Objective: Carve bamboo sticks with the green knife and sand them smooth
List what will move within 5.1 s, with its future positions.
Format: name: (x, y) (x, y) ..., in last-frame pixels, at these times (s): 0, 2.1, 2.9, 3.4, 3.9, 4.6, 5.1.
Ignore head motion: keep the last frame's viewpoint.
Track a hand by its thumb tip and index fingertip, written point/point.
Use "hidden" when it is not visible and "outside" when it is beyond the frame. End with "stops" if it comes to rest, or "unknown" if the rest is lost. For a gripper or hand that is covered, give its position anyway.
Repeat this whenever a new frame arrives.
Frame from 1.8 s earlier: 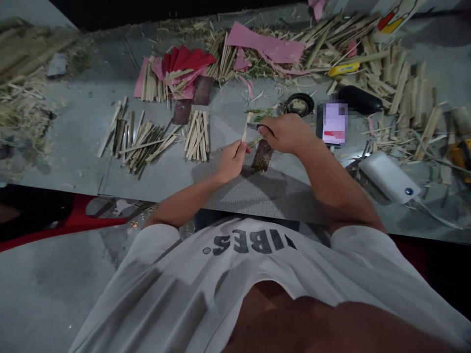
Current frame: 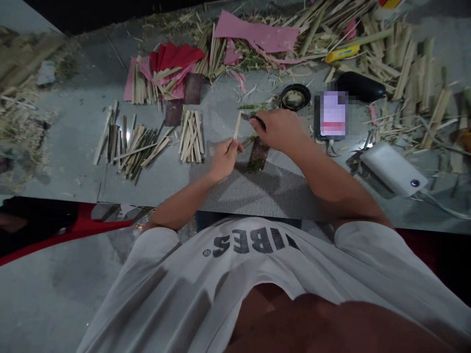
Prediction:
pale bamboo stick: (237, 128) hidden (240, 116) (239, 117) (235, 136) (230, 139) (229, 151)
green utility knife: (258, 120) hidden (251, 139) (251, 132) (264, 112) (245, 137) (257, 98)
left hand: (239, 136)/(238, 153) (226, 129)/(236, 130) (242, 140)/(243, 150) (247, 143)/(248, 160) (240, 154)/(244, 163) (236, 159)/(239, 166) (231, 174)/(237, 180)

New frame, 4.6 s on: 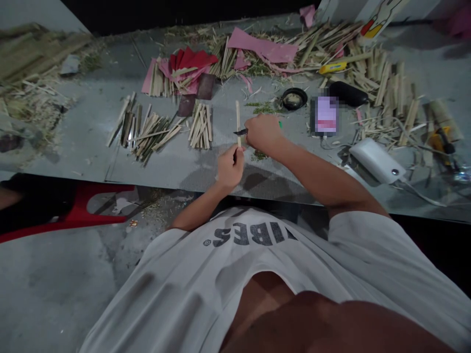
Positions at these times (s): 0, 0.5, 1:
green utility knife: (250, 129) (262, 96) (281, 138)
left hand: (243, 144)/(244, 153) (238, 154)/(242, 165) (234, 150)/(239, 157)
right hand: (248, 134)/(248, 134) (260, 104)/(260, 102) (276, 129)/(263, 138)

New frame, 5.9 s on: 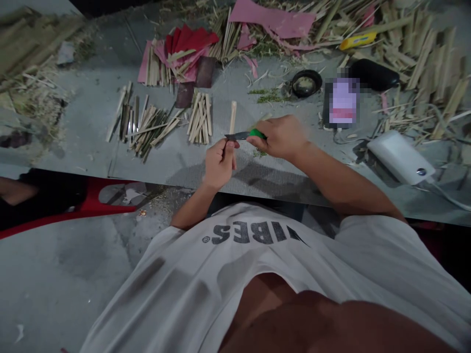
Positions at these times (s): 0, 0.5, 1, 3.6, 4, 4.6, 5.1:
pale bamboo stick: (233, 124) (227, 141) (215, 136) (224, 139) (239, 136) (232, 143) (233, 157)
green utility knife: (249, 135) (247, 126) (234, 132) (453, 309) (264, 137) (252, 125) (290, 67)
left hand: (234, 137)/(238, 150) (228, 143)/(232, 159) (218, 141)/(224, 154) (228, 147)/(228, 159) (241, 146)/(242, 159) (235, 146)/(236, 163) (228, 164)/(230, 179)
right hand: (242, 138)/(256, 138) (240, 125)/(254, 127) (230, 132)/(242, 132) (410, 337)/(383, 312) (257, 140)/(268, 145) (258, 127)/(258, 123) (282, 77)/(291, 74)

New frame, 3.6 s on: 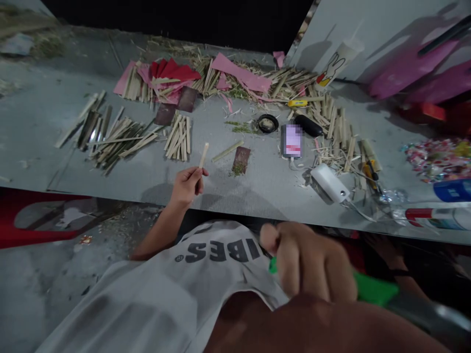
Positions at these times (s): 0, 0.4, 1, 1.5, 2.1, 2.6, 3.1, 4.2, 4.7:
pale bamboo stick: (203, 159) (217, 157) (211, 163) (211, 175) (203, 159) (203, 167) (208, 164) (220, 166) (231, 167)
green utility knife: (368, 290) (238, 161) (228, 149) (257, 111) (225, 157) (222, 149) hidden (236, 150) (259, 133)
left hand: (207, 166)/(206, 177) (220, 166)/(219, 178) (214, 166)/(213, 182) (207, 182)/(207, 196) (205, 168)/(206, 183) (205, 169)/(205, 186) (200, 164)/(197, 183) (229, 180)/(223, 194) (232, 178)/(227, 191)
right hand: (350, 323)/(332, 305) (233, 162)/(241, 167) (233, 152)/(233, 148) (252, 117)/(258, 116) (230, 161)/(231, 158) (225, 151)/(224, 148) unknown

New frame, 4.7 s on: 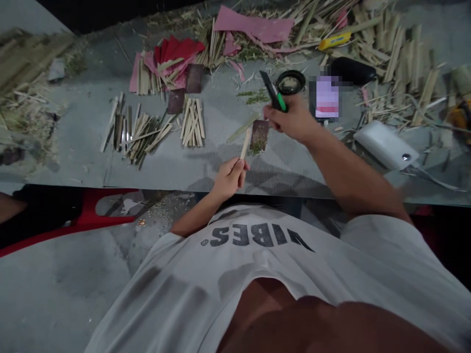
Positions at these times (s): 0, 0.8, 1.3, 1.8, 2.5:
pale bamboo stick: (246, 144) (270, 108) (265, 109) (259, 97) (235, 77)
green utility knife: (277, 96) (304, 105) (306, 105) (304, 106) (298, 112)
brown sandpaper piece: (258, 137) (258, 137) (256, 128) (261, 118) (238, 91)
left hand: (247, 156)/(245, 171) (252, 129)/(257, 119) (248, 125)/(254, 120) (246, 123)/(246, 116) (223, 101)/(225, 94)
right hand: (256, 111)/(270, 119) (292, 112)/(304, 115) (296, 111)/(308, 115) (294, 113)/(307, 117) (291, 122)/(305, 121)

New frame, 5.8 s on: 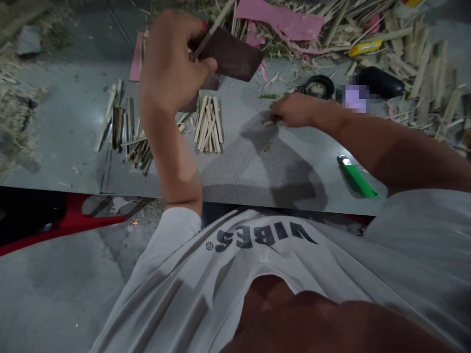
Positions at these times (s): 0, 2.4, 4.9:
pale bamboo stick: (213, 28) hidden (280, 124)
brown sandpaper piece: (232, 55) (256, 96) (272, 137)
greenish bamboo strip: (272, 122) (277, 135) (277, 135)
left hand: (206, 81)/(197, 67) (243, 100)/(253, 92) (319, 167)/(299, 155)
right hand: (280, 106)/(286, 121) (294, 164)/(290, 159) (411, 114)/(337, 77)

